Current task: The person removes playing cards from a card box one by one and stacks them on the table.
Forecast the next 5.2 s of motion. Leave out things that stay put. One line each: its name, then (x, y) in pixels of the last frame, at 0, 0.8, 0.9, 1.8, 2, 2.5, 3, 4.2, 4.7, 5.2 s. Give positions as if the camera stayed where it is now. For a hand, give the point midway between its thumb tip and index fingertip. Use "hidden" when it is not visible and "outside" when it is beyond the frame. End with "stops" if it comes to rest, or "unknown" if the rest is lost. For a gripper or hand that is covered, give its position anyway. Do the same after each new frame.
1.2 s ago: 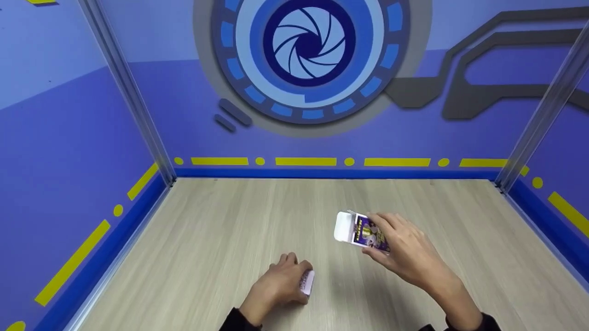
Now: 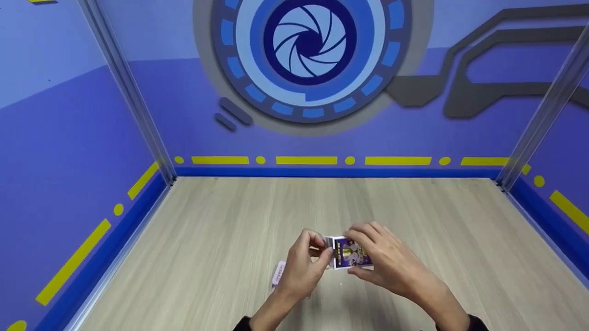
purple playing card box: (350, 253) (347, 256) (347, 256) (358, 244) (357, 246) (364, 240) (386, 232) (383, 260) (380, 266) (379, 265)
playing card with pink patterned back: hidden hidden (326, 252) (324, 244) (323, 246) (313, 241) (299, 247) (301, 275) (302, 276) (302, 280)
left hand: (332, 249) (330, 252) (329, 252) (327, 244) (330, 251) (318, 245) (304, 247) (303, 275) (302, 279) (302, 282)
right hand: (349, 256) (346, 260) (345, 260) (356, 248) (356, 249) (363, 244) (386, 234) (385, 265) (387, 271) (386, 270)

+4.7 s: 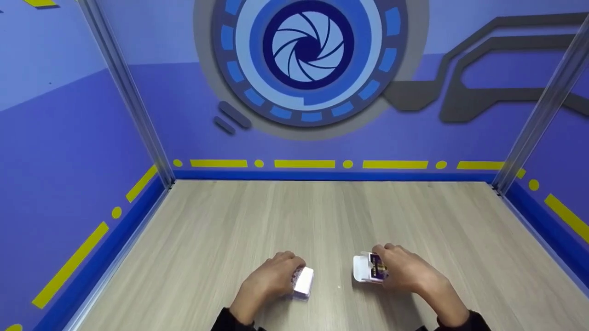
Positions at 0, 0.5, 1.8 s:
purple playing card box: (377, 268) (377, 268) (360, 287)
right hand: (385, 273) (383, 273) (364, 292)

